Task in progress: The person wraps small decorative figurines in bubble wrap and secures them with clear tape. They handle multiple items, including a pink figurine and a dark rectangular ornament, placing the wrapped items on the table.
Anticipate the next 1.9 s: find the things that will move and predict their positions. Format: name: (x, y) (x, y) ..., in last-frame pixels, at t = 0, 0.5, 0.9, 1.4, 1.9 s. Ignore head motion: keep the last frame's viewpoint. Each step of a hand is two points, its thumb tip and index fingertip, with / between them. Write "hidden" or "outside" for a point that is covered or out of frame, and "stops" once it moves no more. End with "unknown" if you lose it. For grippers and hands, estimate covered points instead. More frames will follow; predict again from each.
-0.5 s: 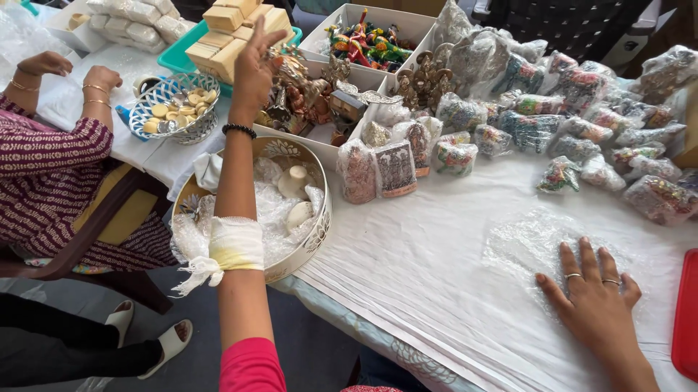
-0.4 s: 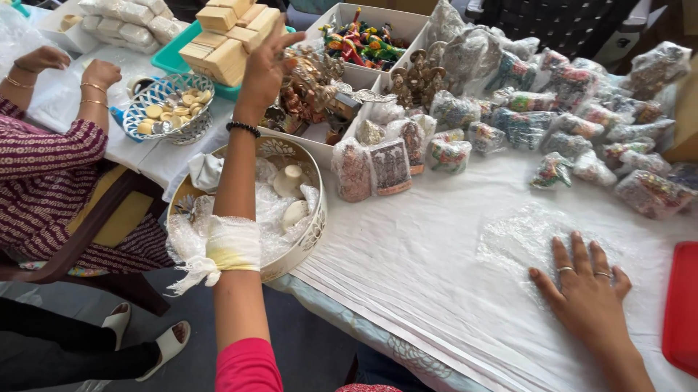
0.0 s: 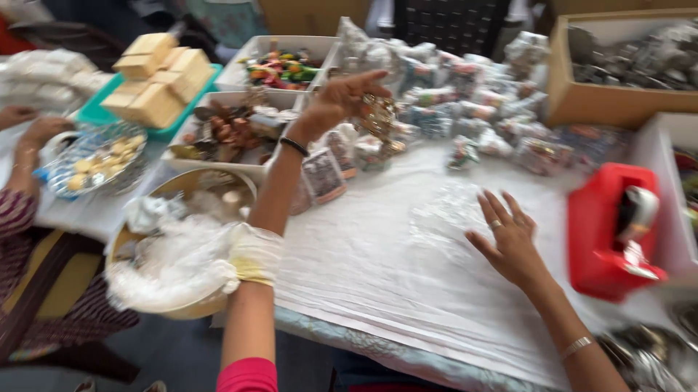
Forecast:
small brass deity figurine: (378, 122) (533, 186) (516, 192) (495, 200) (473, 202)
left hand: (366, 116)/(384, 73) (480, 188)/(482, 163) (450, 233)/(459, 200) (439, 235)/(445, 197) (437, 233)/(443, 197)
right hand: (468, 237)/(482, 199) (553, 203)/(553, 196) (537, 208)/(520, 208) (489, 216)/(511, 203) (469, 235)/(472, 208)

